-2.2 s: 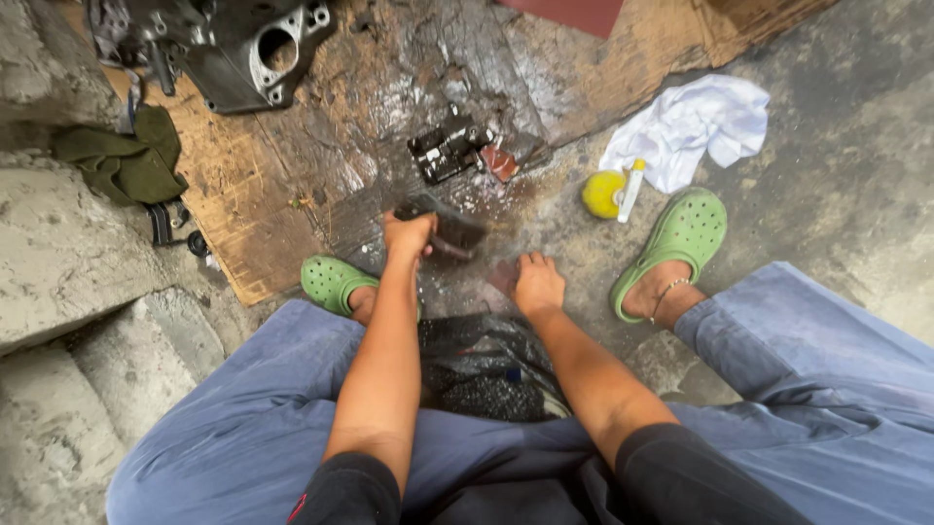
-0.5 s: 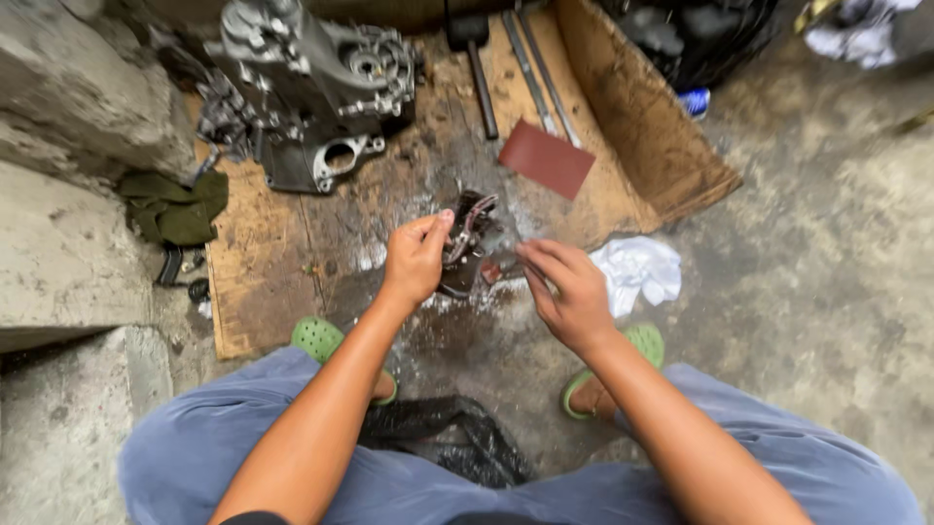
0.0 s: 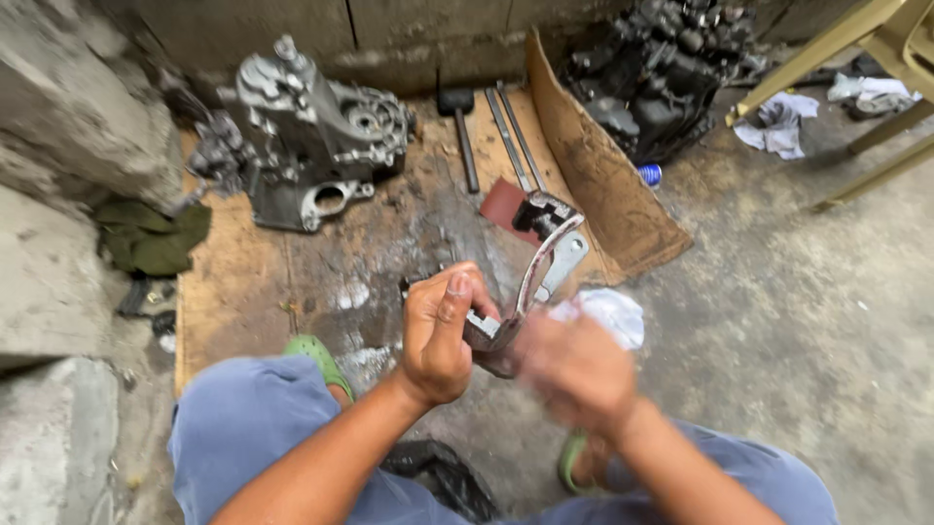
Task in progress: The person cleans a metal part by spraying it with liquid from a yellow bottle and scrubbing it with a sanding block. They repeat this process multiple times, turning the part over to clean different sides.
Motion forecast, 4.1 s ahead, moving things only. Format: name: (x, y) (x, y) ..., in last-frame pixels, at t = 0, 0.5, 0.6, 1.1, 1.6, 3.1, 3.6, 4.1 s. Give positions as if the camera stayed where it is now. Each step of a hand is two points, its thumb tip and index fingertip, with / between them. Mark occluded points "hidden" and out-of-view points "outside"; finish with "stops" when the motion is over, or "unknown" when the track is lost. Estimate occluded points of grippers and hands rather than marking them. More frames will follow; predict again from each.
curved metal mounting bracket: (524, 298) (541, 255) (536, 253) (527, 247) (525, 251) (534, 255) stops
left hand: (460, 279)/(486, 313) (490, 230)/(505, 276) (484, 228)/(502, 273) (477, 223)/(498, 270) (471, 227)/(494, 273) (474, 229)/(497, 283) (473, 232)/(494, 285) (469, 236)/(492, 287)
right hand: (522, 350)/(515, 330) (537, 319)/(528, 302) (548, 322)/(539, 314) (536, 315)/(525, 311) (523, 314)/(519, 299) (544, 335)/(540, 337) (544, 332)/(537, 334) (535, 338)/(530, 335)

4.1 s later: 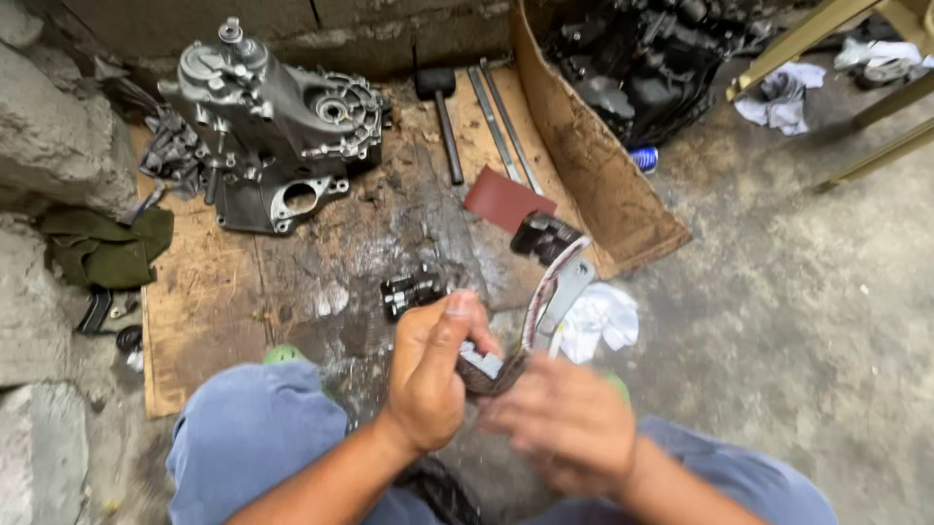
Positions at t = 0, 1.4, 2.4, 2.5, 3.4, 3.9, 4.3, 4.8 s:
curved metal mounting bracket: (530, 324) (507, 326) (506, 328) (516, 328) (500, 329) (508, 341) (516, 345) (514, 347)
left hand: (452, 303)/(483, 354) (434, 296)/(469, 351) (439, 298)/(470, 349) (442, 304)/(471, 357) (442, 306)/(466, 355) (458, 314)/(476, 356) (461, 326)/(474, 371) (459, 325)/(476, 373)
right hand: (536, 402)/(530, 402) (521, 409)/(516, 404) (516, 416)/(507, 409) (520, 412)/(512, 410) (529, 402)/(518, 398) (534, 405)/(523, 395) (508, 423)/(504, 413) (513, 410)/(509, 400)

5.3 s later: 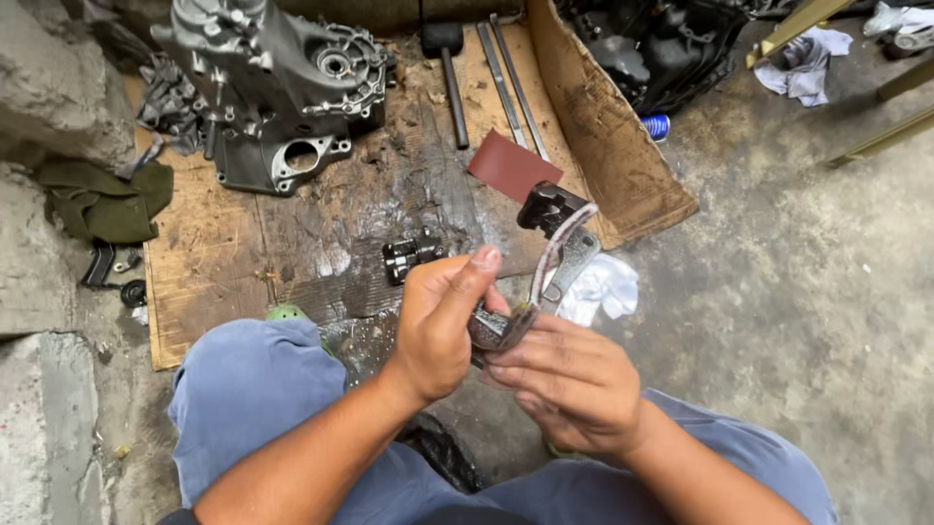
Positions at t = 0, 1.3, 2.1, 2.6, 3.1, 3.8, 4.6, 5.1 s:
curved metal mounting bracket: (536, 289) (519, 292) (512, 303) (512, 296) (516, 292) (512, 306) stops
left hand: (477, 253)/(492, 306) (467, 257)/(480, 310) (456, 276)/(469, 327) (455, 267)/(477, 322) (458, 263)/(476, 316) (450, 272)/(476, 322) (443, 281)/(469, 325) (438, 283)/(465, 321)
right hand: (525, 379)/(511, 366) (515, 378)/(501, 358) (497, 405)/(483, 391) (508, 371)/(498, 355) (517, 364)/(505, 349) (525, 374)/(518, 370) (523, 377)/(516, 367) (519, 380)/(508, 369)

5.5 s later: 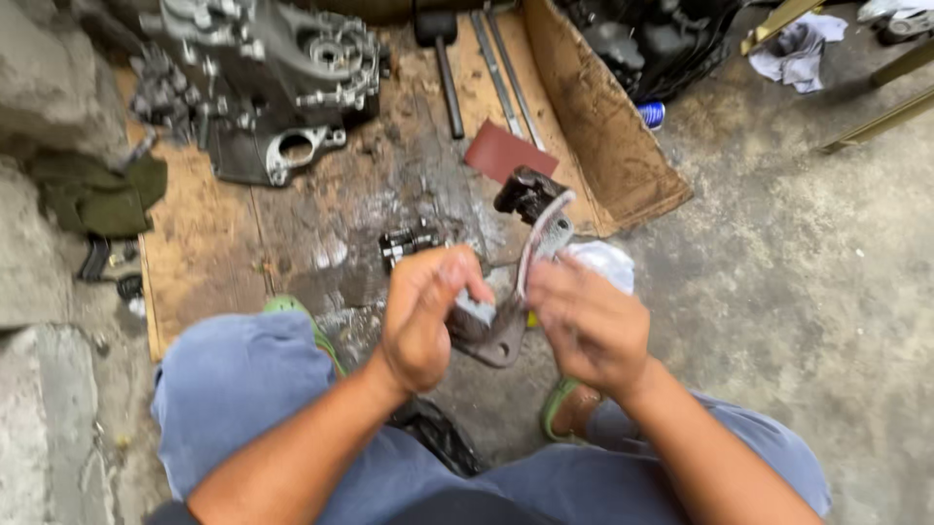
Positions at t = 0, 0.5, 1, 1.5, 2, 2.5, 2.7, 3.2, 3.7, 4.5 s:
small worn sandpaper piece: hidden hidden hidden (519, 277) (510, 294) hidden hidden hidden (513, 299) hidden
left hand: (450, 266)/(475, 300) (454, 265)/(473, 301) (453, 262)/(475, 298) (454, 257)/(479, 295) (442, 264)/(471, 301) (430, 266)/(467, 302) (423, 256)/(463, 304) (416, 253)/(465, 301) (416, 256)/(464, 295) (428, 277)/(469, 304)
right hand: (527, 336)/(519, 331) (533, 330)/(524, 325) (536, 324)/(523, 315) (533, 325)/(525, 317) (522, 335)/(519, 336) (515, 349)/(508, 344) (518, 357)/(511, 350) (516, 352)/(505, 340) (537, 345)/(525, 339) (515, 353)/(509, 342)

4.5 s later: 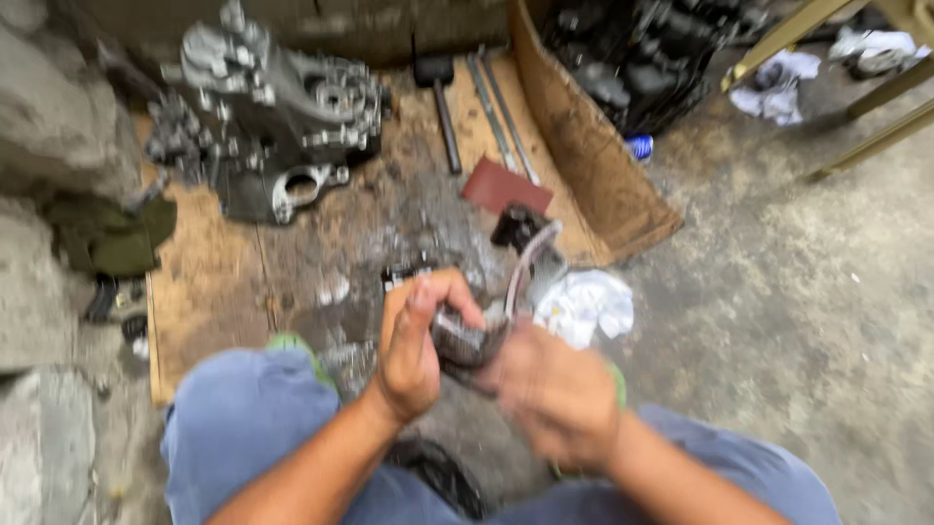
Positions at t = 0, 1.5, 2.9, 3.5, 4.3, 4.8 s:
left hand: (429, 299)/(469, 327) (415, 286)/(465, 331) (441, 323)/(474, 337) (429, 315)/(471, 336) (431, 335)/(472, 340) (430, 327)/(473, 341)
right hand: (514, 375)/(507, 363) (496, 405)/(488, 396) (506, 385)/(505, 377) (497, 403)/(504, 404) (514, 415)/(513, 421) (507, 413)/(507, 417)

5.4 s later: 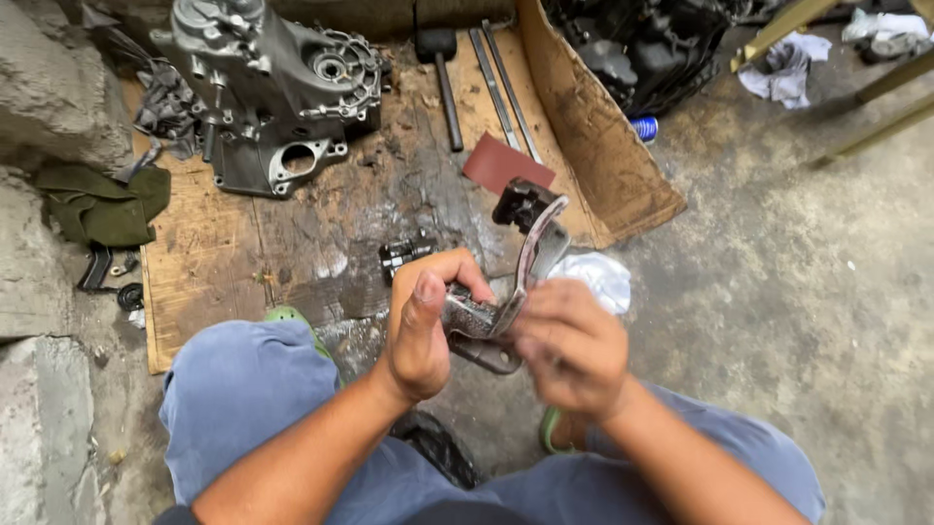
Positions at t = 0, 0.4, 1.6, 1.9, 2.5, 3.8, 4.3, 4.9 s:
curved metal mounting bracket: (517, 289) (527, 289) (504, 274) (509, 285) (500, 299) (524, 297) (521, 303) (516, 297)
small worn sandpaper piece: hidden hidden (549, 312) (543, 308) (502, 361) (496, 372) (491, 373) (517, 339)
left hand: (429, 281)/(474, 305) (432, 292)/(477, 314) (416, 259)/(465, 292) (415, 256)/(472, 298) (410, 275)/(464, 312) (448, 301)/(475, 322) stops
right hand: (522, 362)/(522, 363) (503, 381)/(501, 370) (550, 316)/(584, 278) (547, 316)/(566, 304) (495, 383)/(506, 360) (513, 380)/(519, 392) (505, 390)/(506, 373) (508, 363)/(518, 353)

